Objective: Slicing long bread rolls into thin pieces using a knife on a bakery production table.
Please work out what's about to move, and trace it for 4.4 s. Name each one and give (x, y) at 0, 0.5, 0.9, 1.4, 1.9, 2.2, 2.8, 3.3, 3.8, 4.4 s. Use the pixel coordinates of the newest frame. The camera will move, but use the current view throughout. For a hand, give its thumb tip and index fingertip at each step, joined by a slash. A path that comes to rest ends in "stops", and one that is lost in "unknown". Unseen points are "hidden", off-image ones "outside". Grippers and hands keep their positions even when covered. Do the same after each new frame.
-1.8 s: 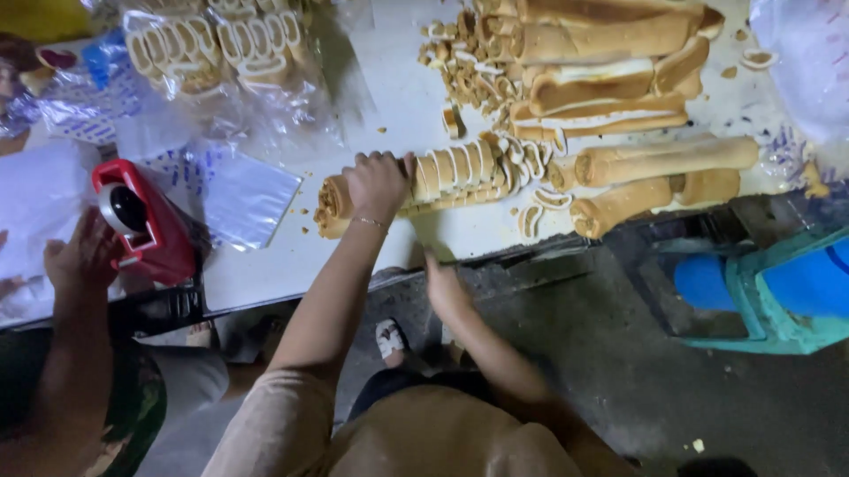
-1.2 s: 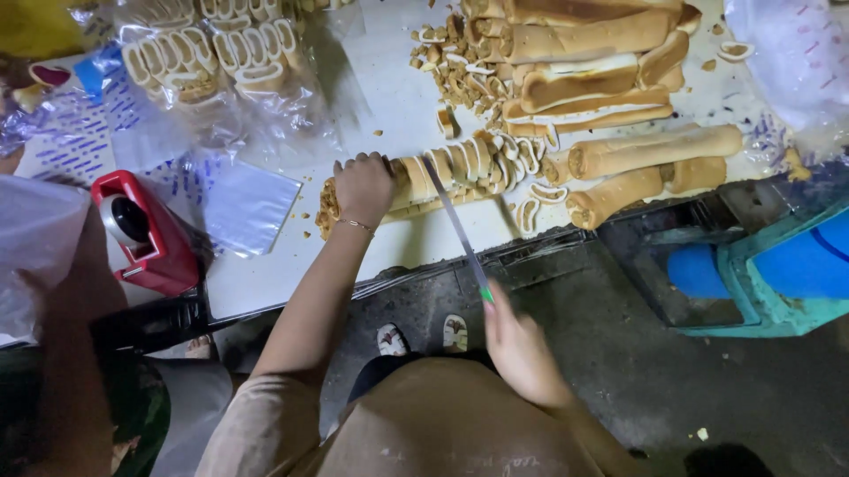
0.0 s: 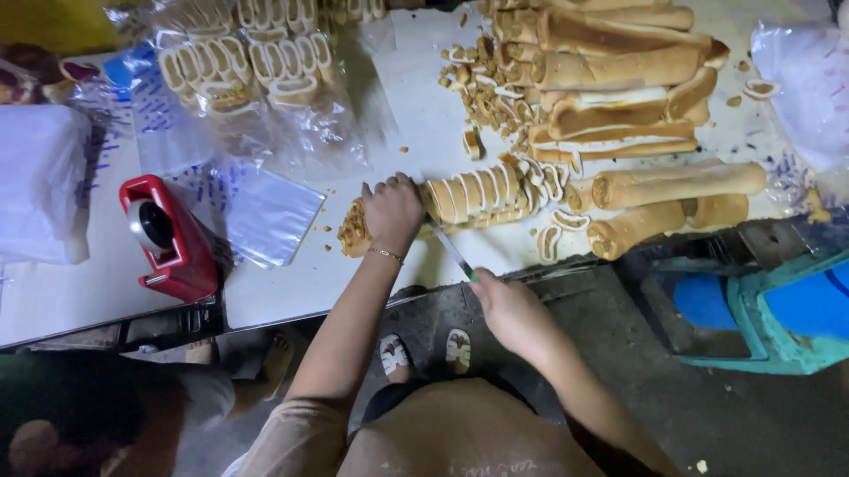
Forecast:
long knife with green handle: (451, 249) (452, 250) (450, 258) (440, 250) (420, 224) (448, 268) (436, 262) (442, 280) (464, 301) (433, 235)
left hand: (405, 189)/(398, 178) (428, 180)/(402, 184) (427, 182)/(403, 189) (429, 181)/(405, 191) (424, 194)/(393, 184) (426, 191)/(393, 191) (426, 192)/(393, 194) (426, 189)/(392, 192) (428, 187)/(391, 191) (404, 187)/(391, 196)
right hand: (474, 281)/(470, 279) (476, 286)/(472, 280) (472, 291)/(466, 285) (456, 281)/(453, 276) (427, 252)/(434, 249) (460, 311)/(472, 310) (449, 297)/(457, 302) (454, 311)/(460, 314) (493, 353)/(504, 355) (447, 298)/(459, 298)

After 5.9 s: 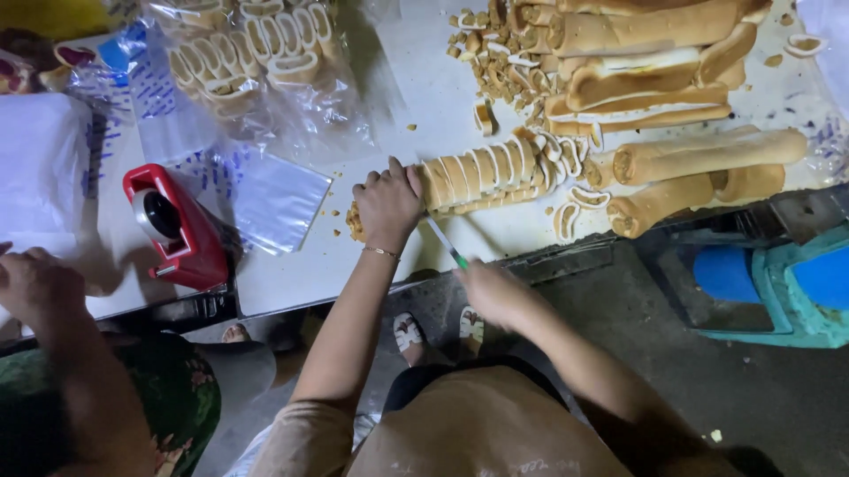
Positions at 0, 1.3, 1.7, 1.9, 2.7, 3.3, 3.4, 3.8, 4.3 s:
long knife with green handle: (443, 238) (447, 253) (430, 234) (430, 238) (446, 261) (680, 209) (664, 180) (636, 106) (625, 90)
stack of long bread rolls: (451, 183) (449, 179) (451, 176) (450, 178) (455, 175) (450, 181) (450, 181) (439, 185) (471, 180)
left hand: (411, 167)/(393, 160) (412, 166)/(398, 170) (411, 167)/(396, 165) (412, 166)/(399, 171) (414, 164)/(401, 174) (326, 176)/(343, 160) (318, 198)/(338, 180) (337, 211)/(353, 208) (370, 202)/(374, 188)
right hand: (455, 269)/(463, 279) (460, 293)/(474, 296) (445, 277)/(456, 274) (437, 277)/(449, 278) (460, 303)/(468, 302) (671, 253)/(673, 264) (662, 233)/(660, 243) (650, 166)/(647, 181) (640, 152)/(633, 161)

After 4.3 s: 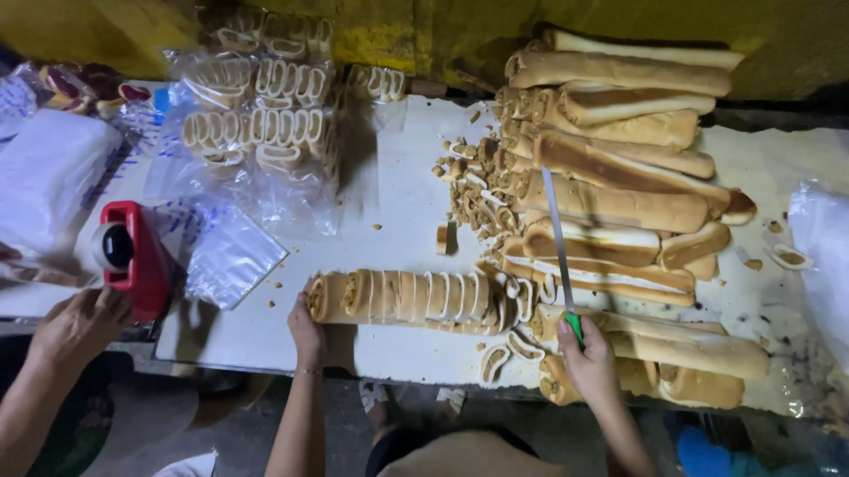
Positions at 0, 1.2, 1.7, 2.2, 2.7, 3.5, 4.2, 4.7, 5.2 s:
long knife with green handle: (562, 262) (352, 317) (352, 328) (350, 339) (340, 341) (342, 344) (344, 357) (351, 354) (354, 350)
left hand: (300, 293)/(315, 278) (340, 299)/(347, 267) (352, 305)/(352, 273) (350, 306)/(350, 275) (352, 310)/(351, 280) (352, 309)/(350, 279) stops
right hand: (562, 327)/(558, 333) (340, 390)/(356, 376) (339, 390)/(359, 387) (338, 403)/(357, 407) (335, 404)/(348, 409) (340, 392)/(354, 404) (338, 392)/(352, 407) (348, 385)/(361, 402) (350, 378)/(359, 395)

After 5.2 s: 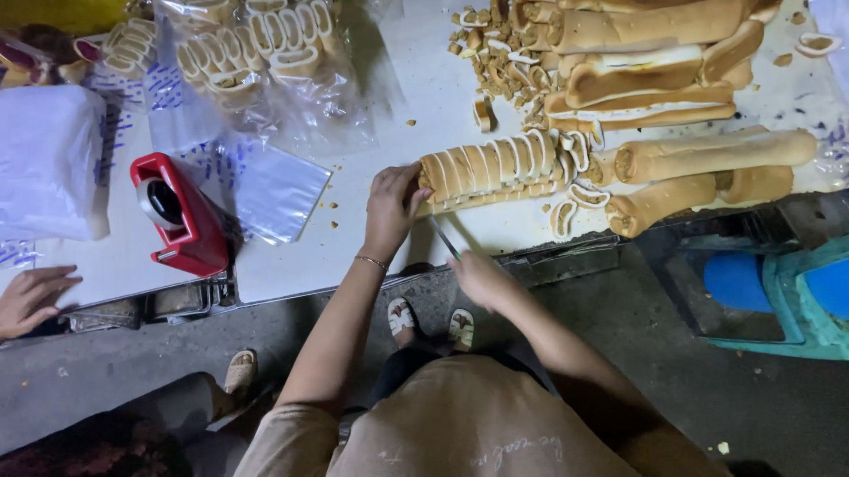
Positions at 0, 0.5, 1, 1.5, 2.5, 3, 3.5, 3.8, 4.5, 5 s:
long knife with green handle: (442, 236) (443, 243) (464, 277) (538, 272) (434, 222) (435, 224) (434, 230) (432, 232) (430, 237) (430, 242)
thin bread end slice: hidden hidden hidden (416, 180) (446, 67) stops
left hand: (433, 189)/(419, 165) (433, 189)/(419, 165) (432, 186)/(419, 161) (431, 202)/(415, 164) (405, 173)/(395, 158) (403, 176)/(393, 154) (404, 173)/(396, 154) (418, 171)/(396, 156) stops
right hand: (449, 260)/(457, 276) (445, 273)/(455, 279) (481, 325)/(497, 326) (566, 334)/(573, 326) (447, 283)/(459, 279) (451, 274)/(465, 285) (444, 259)/(457, 269) (439, 259)/(453, 265) (434, 266)/(445, 277) (435, 273)/(448, 287)

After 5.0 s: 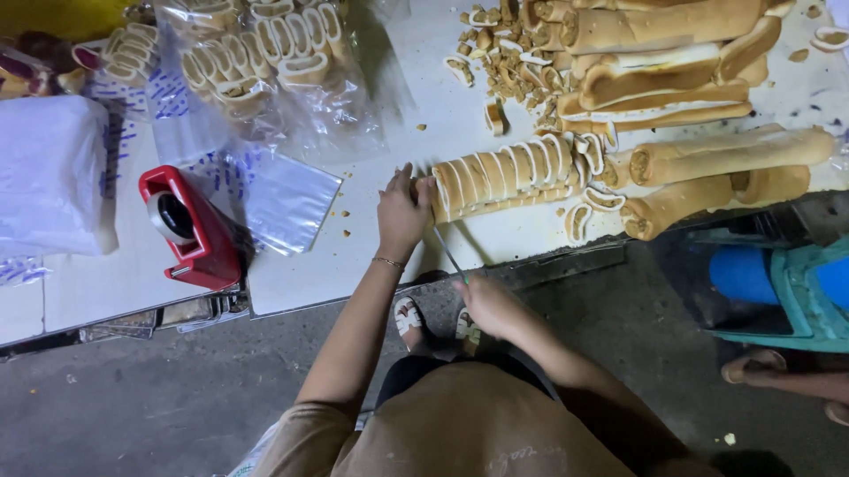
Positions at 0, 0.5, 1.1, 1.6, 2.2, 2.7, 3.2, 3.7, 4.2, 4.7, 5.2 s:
long knife with green handle: (447, 252) (448, 257) (428, 221) (471, 300) (438, 231) (413, 193) (404, 189) (411, 214) (413, 215) (414, 224) (415, 228)
left hand: (427, 179)/(410, 166) (429, 178)/(411, 166) (428, 176)/(410, 165) (427, 176)/(413, 161) (407, 183)/(402, 167) stops
right hand: (454, 284)/(467, 297) (453, 289)/(467, 303) (431, 266)/(444, 276) (499, 346)/(512, 352) (463, 311)/(457, 265) (435, 255)/(428, 220) (430, 240)/(419, 215) (431, 256)/(419, 230) (430, 255)/(420, 231) (433, 267)/(419, 237) (431, 272)/(418, 242)

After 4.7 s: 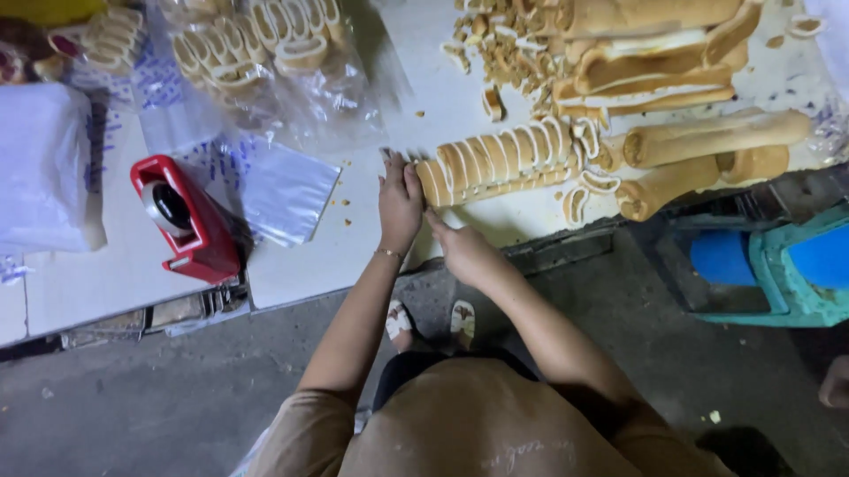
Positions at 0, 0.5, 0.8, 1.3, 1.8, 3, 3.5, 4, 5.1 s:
long knife with green handle: (423, 207) (424, 211) (432, 231) (433, 226) (420, 210) (465, 239) (452, 234) (413, 214) (415, 219)
small bread end piece: hidden hidden hidden hidden hidden hidden (394, 175) outside hidden
left hand: (411, 169)/(400, 156) (409, 169)/(399, 155) (409, 169)/(401, 155) (409, 168)/(402, 155) (409, 168)/(401, 154) (388, 157)/(382, 131) (398, 192)/(390, 155) (397, 204)/(393, 186) (405, 218)/(393, 192)
right hand: (444, 248)/(428, 220) (441, 254)/(426, 225) (452, 272)/(437, 241) (442, 262)/(430, 239) (440, 258)/(428, 235) (506, 316)/(497, 275) (482, 311)/(479, 270) (439, 290)/(436, 251) (440, 283)/(433, 246)

